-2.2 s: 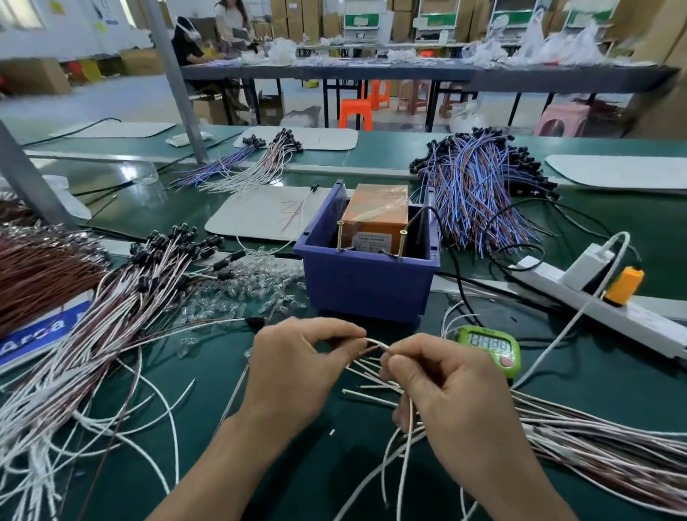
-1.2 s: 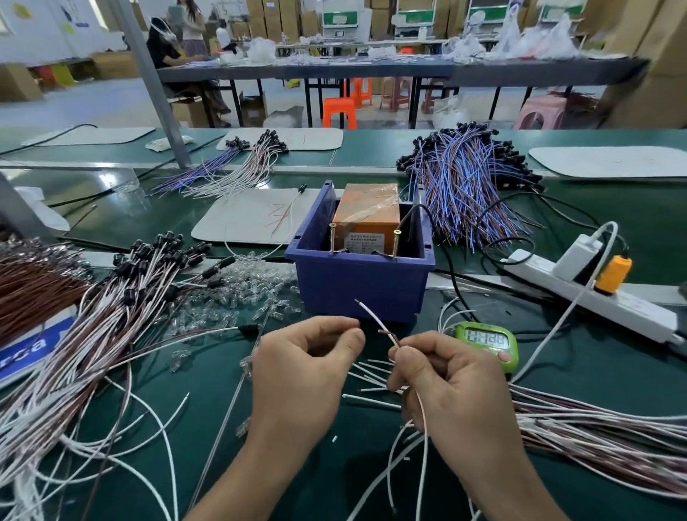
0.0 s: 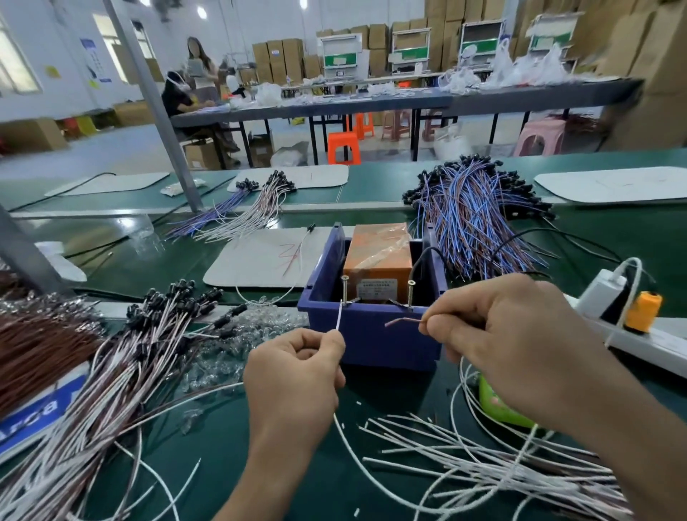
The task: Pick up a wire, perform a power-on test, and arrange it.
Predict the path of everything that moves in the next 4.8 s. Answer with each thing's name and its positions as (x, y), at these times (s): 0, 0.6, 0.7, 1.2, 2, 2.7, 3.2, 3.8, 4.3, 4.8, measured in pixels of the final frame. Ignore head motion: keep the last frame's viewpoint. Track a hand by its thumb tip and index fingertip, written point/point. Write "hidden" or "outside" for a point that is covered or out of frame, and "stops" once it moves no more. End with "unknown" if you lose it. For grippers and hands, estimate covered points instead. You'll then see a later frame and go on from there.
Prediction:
white and brown wire with black socket: (472, 503) (456, 493) (456, 489) (454, 497) (453, 501) (557, 474) (560, 468) hidden hidden hidden
bundle of white and brown wires: (558, 475) (558, 475) (558, 475) (558, 475) (558, 475) (558, 475) (558, 475) outside outside (608, 496)
left hand: (336, 329)/(346, 348) (337, 328)/(344, 338) (336, 327)/(344, 338) (338, 327)/(346, 338) (339, 326)/(346, 335) (415, 388)/(425, 404) (406, 402)/(409, 396) (461, 460)/(460, 453) (423, 407)/(422, 407) (161, 398)/(184, 378)
right hand: (424, 317)/(422, 337) (439, 304)/(441, 327) (438, 303)/(438, 325) (433, 298)/(433, 313) (434, 299)/(442, 320) (607, 388)/(620, 399) (568, 477)/(571, 484) (578, 506)/(559, 467) (477, 458)/(458, 446) (210, 402)/(171, 401)

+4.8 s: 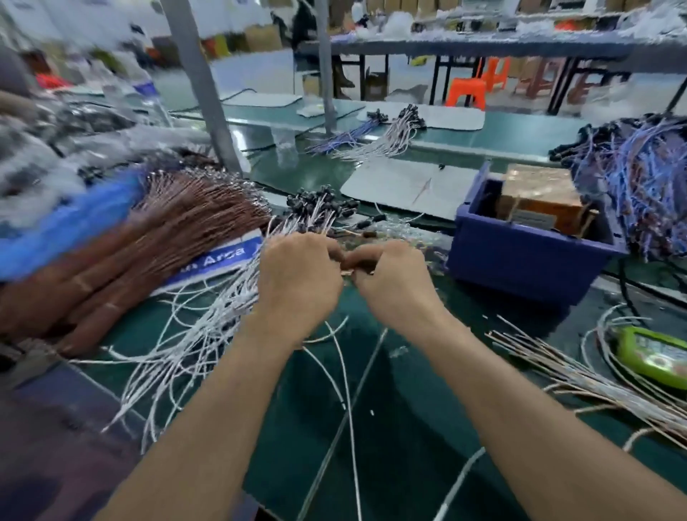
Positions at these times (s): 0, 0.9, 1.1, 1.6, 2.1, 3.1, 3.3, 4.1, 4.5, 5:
white and brown wire with black socket: hidden (385, 234) (454, 267) (662, 321) (668, 344) (670, 352) (668, 322) (674, 305) (673, 307) (662, 314)
left hand: (330, 258)/(345, 250) (309, 244)/(308, 240) (365, 265)/(365, 266) (530, 302)/(535, 300) (523, 332)/(540, 319) (487, 298)/(489, 291) (487, 305)/(503, 293) (572, 342)/(584, 334) (539, 319)/(558, 302) (602, 347)/(587, 331)
right hand: (363, 273)/(335, 263) (415, 234)/(398, 239) (484, 285)/(468, 276) outside outside/(682, 322) outside outside (597, 339)/(587, 341) (625, 325)/(614, 342) (591, 327)/(578, 345)

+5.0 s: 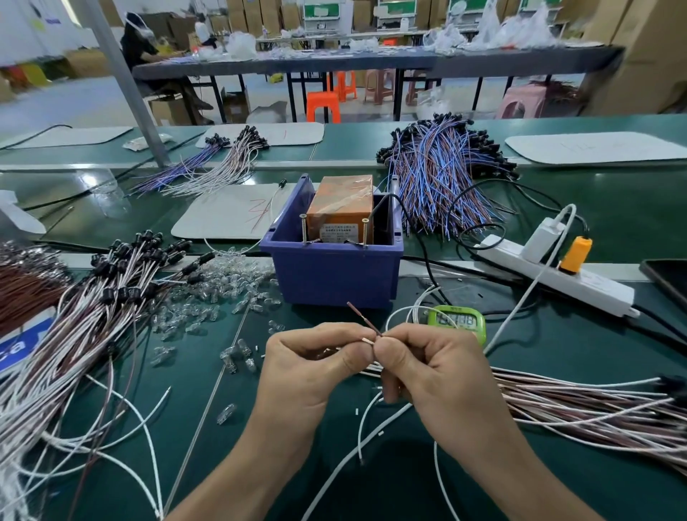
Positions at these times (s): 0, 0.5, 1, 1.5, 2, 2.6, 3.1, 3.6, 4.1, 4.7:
white and brown wire with black socket: (421, 309) (418, 300) (397, 331) (398, 337) (397, 314) (400, 307) (402, 306) (404, 306) (416, 317) (501, 345)
left hand: (382, 356)/(374, 341) (369, 329)/(374, 325) (272, 252)/(276, 266) (282, 263)/(285, 272) (284, 264)/(287, 274) (289, 267)/(294, 278) (291, 268)/(294, 280) (290, 267)/(292, 279) (268, 254)/(277, 267) (384, 332)/(392, 339)
right hand: (374, 337)/(366, 360) (373, 326)/(362, 336) (370, 266)/(382, 267) (370, 291)/(381, 292) (381, 249)/(386, 257) (388, 234)/(394, 246) (390, 236)/(395, 249) (386, 237)/(393, 248) (406, 254)/(410, 275) (520, 356)/(520, 370)

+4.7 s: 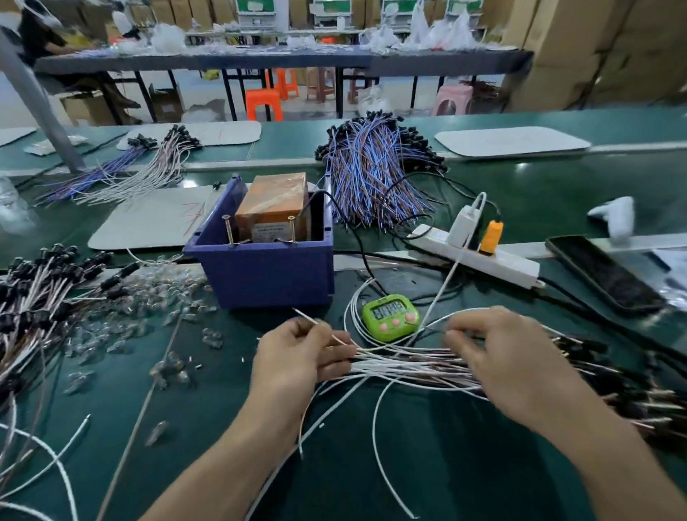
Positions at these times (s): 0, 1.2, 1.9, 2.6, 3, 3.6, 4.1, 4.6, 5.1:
white and brown wire with black socket: (429, 325) (417, 356) hidden hidden hidden hidden hidden hidden hidden
bundle of white and brown wires: (488, 373) (488, 373) (482, 380) (479, 385) (480, 385) (489, 388) (431, 387) stops
left hand: (323, 326)/(331, 333) (306, 325)/(293, 313) (376, 377)/(386, 356) (386, 415)/(367, 375) (361, 398)/(379, 374) (368, 409)/(388, 371) (249, 339)/(269, 332) outside outside
right hand: (447, 333)/(448, 346) (468, 352)/(490, 366) (394, 371)/(393, 365) (399, 390)/(398, 375) (392, 386)/(389, 383) (391, 396)/(390, 391) (276, 337)/(254, 346) (85, 363)/(16, 367) (44, 345)/(13, 365)

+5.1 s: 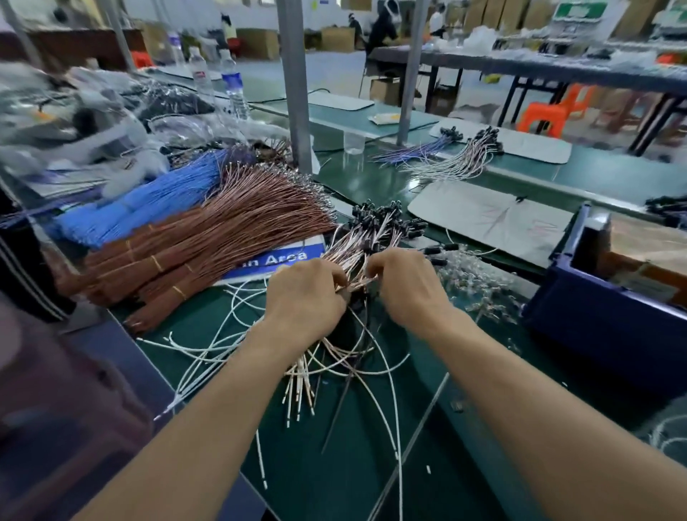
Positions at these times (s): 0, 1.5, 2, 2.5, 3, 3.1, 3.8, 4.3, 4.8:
white and brown wire with black socket: (360, 283) outside (667, 430) outside outside outside (680, 429) (645, 413) (649, 415)
left hand: (351, 282)/(346, 278) outside/(686, 450) (570, 410)/(587, 407) (620, 472)/(641, 474) (654, 480)/(627, 478) (655, 463)/(622, 471) (616, 416)/(607, 408) (463, 300)/(459, 302) (472, 301)/(466, 301)
right hand: (393, 277)/(370, 279) outside outside outside outside outside (679, 471)/outside outside outside

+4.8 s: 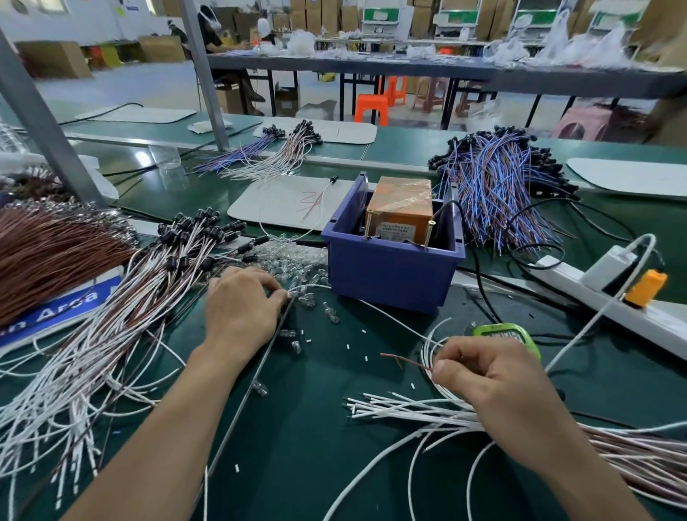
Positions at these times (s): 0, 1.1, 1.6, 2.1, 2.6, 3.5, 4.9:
white and brown wire with black socket: (413, 332) (443, 352) (446, 353) (443, 355) (452, 373) (443, 366) (448, 347)
left hand: (285, 286)/(280, 288) (405, 323)/(400, 325) (403, 329)/(402, 318) (392, 309)/(397, 325) (424, 341)/(425, 327) (321, 235)/(329, 245) (344, 232)/(341, 244)
right hand: (431, 368)/(437, 387) (443, 333)/(434, 352) (445, 339)/(428, 346) (438, 336)/(421, 346) (431, 330)/(415, 343) (447, 252)/(453, 265) (447, 252)/(453, 261)

